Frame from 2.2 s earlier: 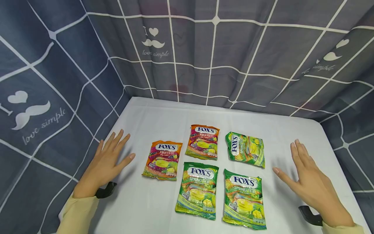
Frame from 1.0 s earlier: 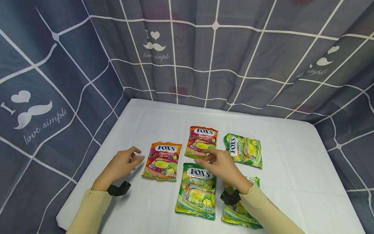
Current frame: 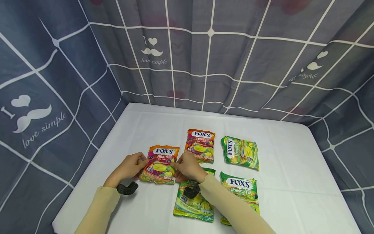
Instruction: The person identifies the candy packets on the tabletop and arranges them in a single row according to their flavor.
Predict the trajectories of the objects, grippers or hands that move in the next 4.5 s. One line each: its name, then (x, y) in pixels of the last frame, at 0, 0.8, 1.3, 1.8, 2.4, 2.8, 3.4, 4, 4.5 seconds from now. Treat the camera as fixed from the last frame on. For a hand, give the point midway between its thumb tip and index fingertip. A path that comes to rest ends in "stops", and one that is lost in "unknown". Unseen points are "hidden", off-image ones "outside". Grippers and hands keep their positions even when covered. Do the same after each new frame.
orange Fox's Fruits candy packet: (160, 164) (158, 161) (150, 144) (143, 129) (140, 127) (140, 128) stops
left hand: (146, 164) (144, 160) (134, 143) (127, 125) (123, 123) (123, 125) (124, 126) (122, 127) (137, 121)
right hand: (170, 170) (167, 167) (158, 149) (151, 132) (147, 130) (146, 131) (147, 132) (148, 132) (157, 138)

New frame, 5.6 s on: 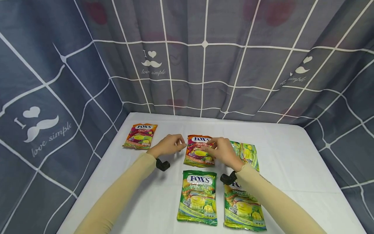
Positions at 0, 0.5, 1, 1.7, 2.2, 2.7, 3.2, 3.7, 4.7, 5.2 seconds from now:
orange Fox's Fruits candy packet: (199, 151) (199, 151) (199, 150) (200, 151) (195, 149) (185, 143) (176, 137) (169, 135) stops
left hand: (184, 147) (186, 153) (188, 152) (188, 151) (182, 149) (172, 142) (162, 137) (156, 135) (156, 138) (155, 138)
right hand: (203, 148) (211, 155) (210, 156) (209, 155) (204, 153) (194, 146) (183, 141) (176, 138) stops

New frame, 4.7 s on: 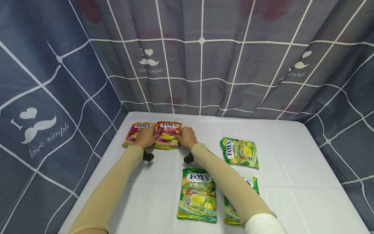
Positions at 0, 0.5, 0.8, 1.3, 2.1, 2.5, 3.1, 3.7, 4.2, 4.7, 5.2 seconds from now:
green Fox's Spring Tea candy packet: (240, 153) (240, 153) (240, 153) (240, 153) (240, 153) (240, 153) (240, 153) (241, 154) (241, 154) (240, 152) (230, 143)
left hand: (155, 137) (154, 137) (155, 137) (157, 133) (199, 141) (212, 146) (223, 155) (227, 157) (227, 157) (225, 150) (215, 137)
right hand: (175, 139) (175, 139) (175, 139) (183, 135) (222, 132) (246, 136) (257, 152) (255, 155) (255, 155) (252, 154) (241, 147)

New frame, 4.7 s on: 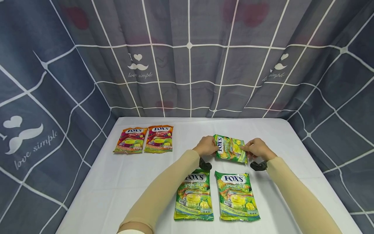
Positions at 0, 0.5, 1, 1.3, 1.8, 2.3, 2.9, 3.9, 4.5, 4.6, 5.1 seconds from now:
green Fox's Spring Tea candy packet: (230, 149) (221, 141) (208, 134) (202, 132) (194, 133) (192, 137) stops
left hand: (217, 149) (206, 137) (196, 125) (192, 122) (188, 124) (186, 127) (185, 128) (189, 126) (188, 144) (187, 149) (180, 168)
right hand: (242, 151) (232, 145) (215, 141) (206, 142) (193, 144) (190, 146) (189, 146) (195, 148) (206, 161) (207, 164) (211, 178)

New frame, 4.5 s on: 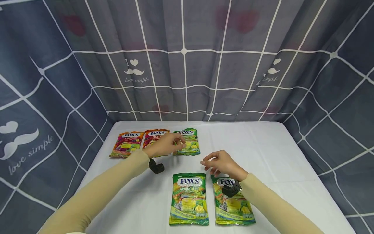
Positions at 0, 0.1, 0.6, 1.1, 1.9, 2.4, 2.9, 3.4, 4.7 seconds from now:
green Fox's Spring Tea candy packet: (189, 198) (189, 198) (189, 198) (189, 198) (189, 197) (189, 199) (190, 199) (192, 193) (207, 161)
left hand: (184, 147) (182, 152) (175, 171) (172, 188) (174, 196) (173, 196) (174, 196) (176, 191) (192, 160)
right hand: (201, 164) (202, 167) (206, 181) (206, 191) (202, 197) (202, 198) (202, 198) (205, 193) (219, 160)

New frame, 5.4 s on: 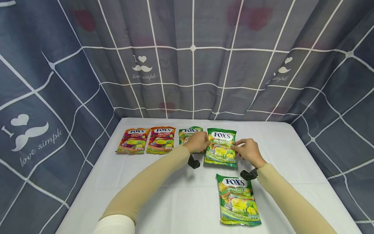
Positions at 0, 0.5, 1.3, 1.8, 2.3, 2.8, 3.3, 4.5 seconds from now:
green Fox's Spring Tea candy packet: (221, 148) (223, 144) (224, 140) stops
left hand: (207, 145) (210, 143) (211, 140) (211, 140) (211, 140) (210, 140) (212, 141) (216, 182)
right hand: (233, 147) (235, 142) (234, 138) (235, 139) (234, 140) (234, 140) (237, 140) (251, 171)

